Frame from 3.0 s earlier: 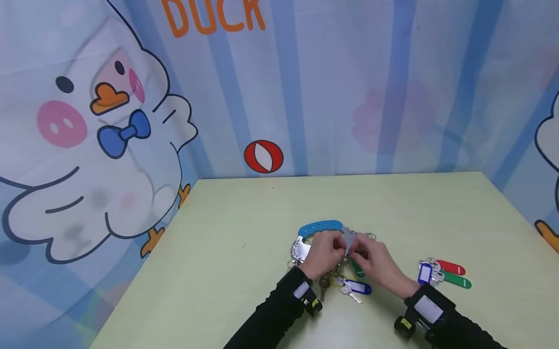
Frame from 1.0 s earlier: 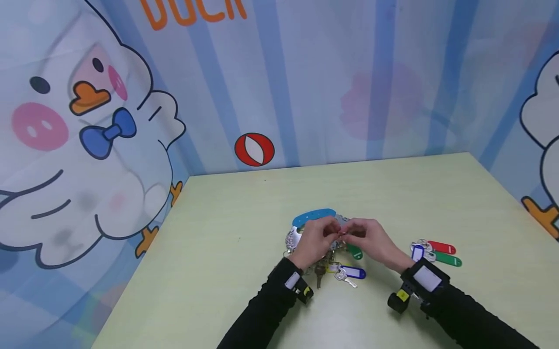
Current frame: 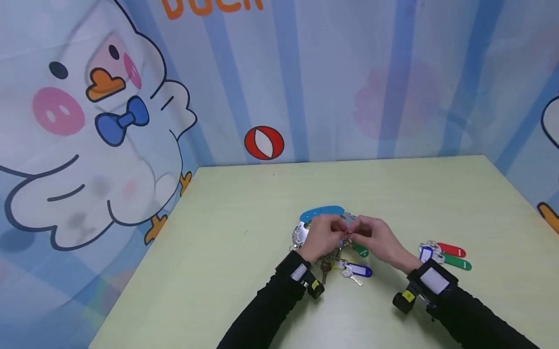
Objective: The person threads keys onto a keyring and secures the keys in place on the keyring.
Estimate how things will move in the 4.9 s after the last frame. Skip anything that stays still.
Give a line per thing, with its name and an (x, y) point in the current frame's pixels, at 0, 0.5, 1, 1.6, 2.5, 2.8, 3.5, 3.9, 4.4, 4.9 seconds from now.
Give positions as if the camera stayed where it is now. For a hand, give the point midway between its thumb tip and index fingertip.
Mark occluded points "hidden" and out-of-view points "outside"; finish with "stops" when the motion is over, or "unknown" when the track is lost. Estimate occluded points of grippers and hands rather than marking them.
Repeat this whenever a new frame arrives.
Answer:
key with green tag: (359, 249) (359, 249) (360, 248) (360, 249) (361, 249) (361, 249) (363, 248) (365, 237) (370, 232) (368, 232)
right hand: (342, 231) (343, 230) (343, 228) (344, 229) (344, 229) (344, 230) (345, 233) (353, 230) (357, 222) (355, 223)

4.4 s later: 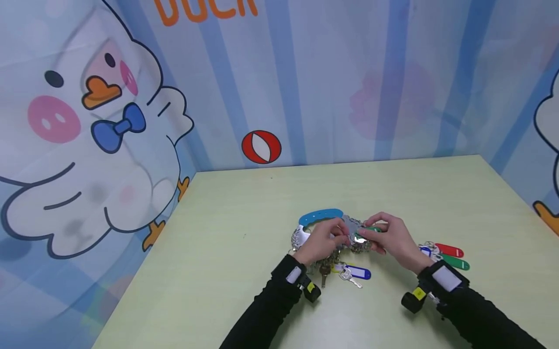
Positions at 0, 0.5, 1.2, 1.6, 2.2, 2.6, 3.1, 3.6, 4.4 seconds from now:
key with green tag: (368, 234) (366, 234) (365, 233) (365, 234) (365, 235) (365, 236) (364, 246) (351, 274) (342, 283)
left hand: (342, 233) (345, 236) (344, 236) (344, 237) (344, 237) (343, 237) (341, 240) (337, 254) (347, 247)
right hand: (355, 224) (353, 225) (353, 223) (353, 224) (353, 225) (352, 226) (348, 240) (351, 251) (419, 240)

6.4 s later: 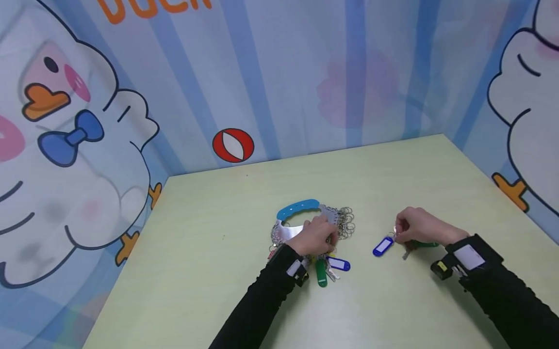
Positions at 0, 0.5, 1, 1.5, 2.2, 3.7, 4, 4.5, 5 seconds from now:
key with blue tag: (384, 244) (384, 232) (362, 241) (369, 243) (358, 230) (346, 242) stops
left hand: (329, 243) (330, 234) (328, 232) (328, 232) (327, 228) (325, 224) (323, 224) (323, 222) (322, 219)
right hand: (386, 232) (373, 216) (347, 219) (353, 226) (345, 212) (326, 231) stops

